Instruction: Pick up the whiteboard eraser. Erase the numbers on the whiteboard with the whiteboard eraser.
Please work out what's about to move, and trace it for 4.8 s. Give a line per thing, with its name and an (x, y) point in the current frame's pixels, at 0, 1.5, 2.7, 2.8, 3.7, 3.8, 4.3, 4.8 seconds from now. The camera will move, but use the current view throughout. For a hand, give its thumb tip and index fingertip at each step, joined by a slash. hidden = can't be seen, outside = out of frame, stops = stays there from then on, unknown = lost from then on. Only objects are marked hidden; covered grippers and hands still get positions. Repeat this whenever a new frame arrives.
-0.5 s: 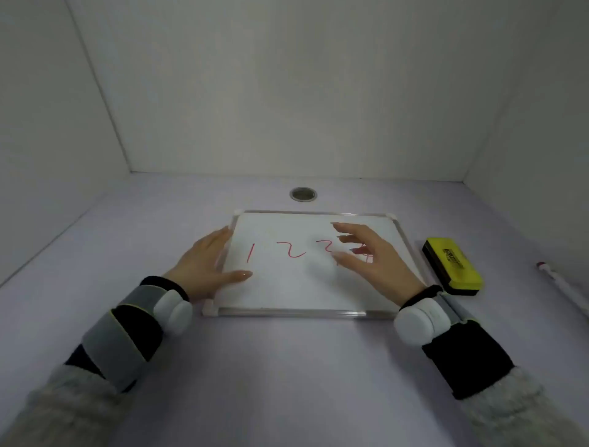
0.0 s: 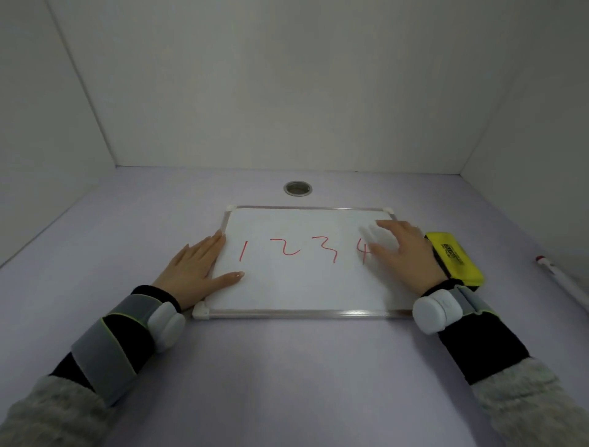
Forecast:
yellow and black whiteboard eraser: (455, 260) (321, 249) (340, 232) (360, 226) (264, 225) (266, 216) (234, 253) (300, 221)
right hand: (370, 243)/(374, 223) (313, 257)/(312, 237) (333, 242)/(334, 224) (352, 234)/(353, 218) (262, 235)/(261, 220) (266, 225)/(265, 210) (234, 266)/(228, 242) (296, 231)/(296, 218)

